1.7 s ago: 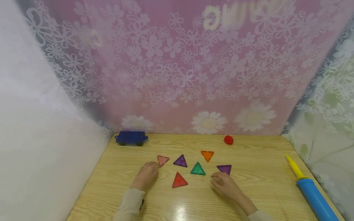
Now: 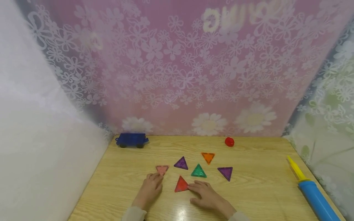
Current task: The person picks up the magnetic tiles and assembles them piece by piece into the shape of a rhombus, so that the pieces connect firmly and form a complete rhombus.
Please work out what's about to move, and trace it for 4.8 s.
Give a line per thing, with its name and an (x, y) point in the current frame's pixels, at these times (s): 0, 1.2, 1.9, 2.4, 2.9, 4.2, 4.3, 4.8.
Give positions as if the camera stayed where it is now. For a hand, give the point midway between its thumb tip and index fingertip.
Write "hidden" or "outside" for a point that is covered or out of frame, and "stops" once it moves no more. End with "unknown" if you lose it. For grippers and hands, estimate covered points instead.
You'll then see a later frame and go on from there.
pink triangular magnetic tile: (162, 169) (168, 180) (169, 181) (172, 184) (176, 186) stops
left hand: (166, 178) (173, 190) (170, 180) (175, 183) (179, 186) stops

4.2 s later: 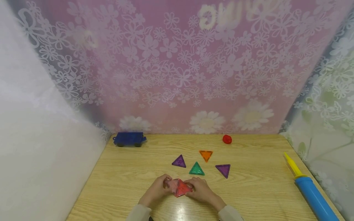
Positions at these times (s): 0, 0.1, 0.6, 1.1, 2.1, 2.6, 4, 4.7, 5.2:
red triangular magnetic tile: (182, 188) (182, 189) (182, 189) (182, 190) (182, 190) (181, 190) (175, 195) stops
purple triangular magnetic tile: (179, 162) (179, 162) (179, 162) (179, 162) (179, 161) (180, 164) (182, 180) stops
right hand: (188, 187) (188, 188) (188, 188) (188, 188) (186, 173) (186, 179) (190, 193) (188, 178) (187, 181)

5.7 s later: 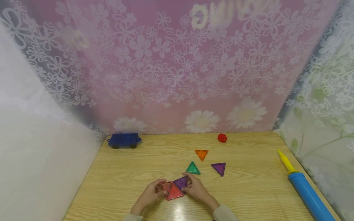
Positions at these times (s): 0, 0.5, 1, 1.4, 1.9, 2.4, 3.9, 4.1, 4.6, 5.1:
pink triangular magnetic tile: (166, 187) (171, 182) (172, 182) (174, 183) (173, 183) (174, 184) (168, 181) (166, 180) (163, 179) (162, 179)
red triangular magnetic tile: (175, 193) (177, 189) (177, 188) (178, 188) (178, 189) (178, 189) (173, 183) (171, 182) (168, 181) (168, 180)
purple triangular magnetic tile: (181, 183) (182, 180) (181, 180) (180, 182) (180, 182) (179, 182) (173, 176) (171, 175) (168, 174) (168, 175)
left hand: (171, 186) (174, 181) (177, 181) (180, 182) (180, 182) (179, 183) (175, 180) (173, 178) (170, 177) (170, 175)
right hand: (186, 181) (187, 177) (183, 179) (182, 180) (182, 181) (183, 181) (200, 175) (203, 175) (202, 176) (201, 179)

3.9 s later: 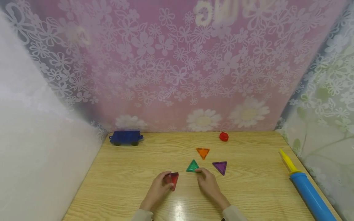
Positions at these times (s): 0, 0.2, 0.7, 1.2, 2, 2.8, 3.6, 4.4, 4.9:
green triangular magnetic tile: (193, 167) (193, 167) (193, 167) (193, 169) (195, 175) (192, 183) (192, 185) stops
purple triangular magnetic tile: (221, 167) (221, 167) (221, 167) (221, 167) (221, 167) (221, 167) (220, 165) (217, 169) (216, 174)
left hand: (176, 178) (174, 176) (171, 175) (171, 173) (182, 171) (192, 178) (194, 188) (193, 191) (192, 183)
right hand: (201, 173) (204, 173) (203, 174) (202, 178) (199, 187) (197, 195) (216, 177) (221, 177) (221, 173)

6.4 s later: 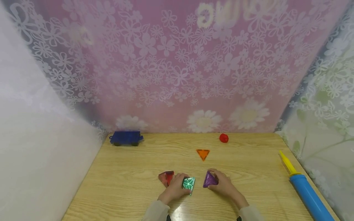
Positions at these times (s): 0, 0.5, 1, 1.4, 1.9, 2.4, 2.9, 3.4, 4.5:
purple triangular magnetic tile: (210, 180) (203, 186) (201, 186) stops
right hand: (211, 178) (204, 184) (201, 184) (201, 184) (202, 184) (202, 184) (202, 186) (202, 182) (204, 167)

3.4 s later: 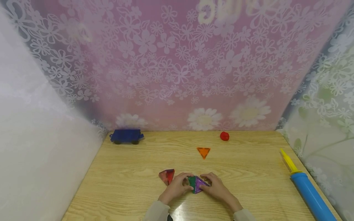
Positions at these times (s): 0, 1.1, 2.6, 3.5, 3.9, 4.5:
orange triangular magnetic tile: (204, 152) (204, 153) (210, 171) (210, 171) (211, 173) (208, 175)
right hand: (203, 180) (204, 165) (212, 182) (215, 170) (215, 171) (212, 173)

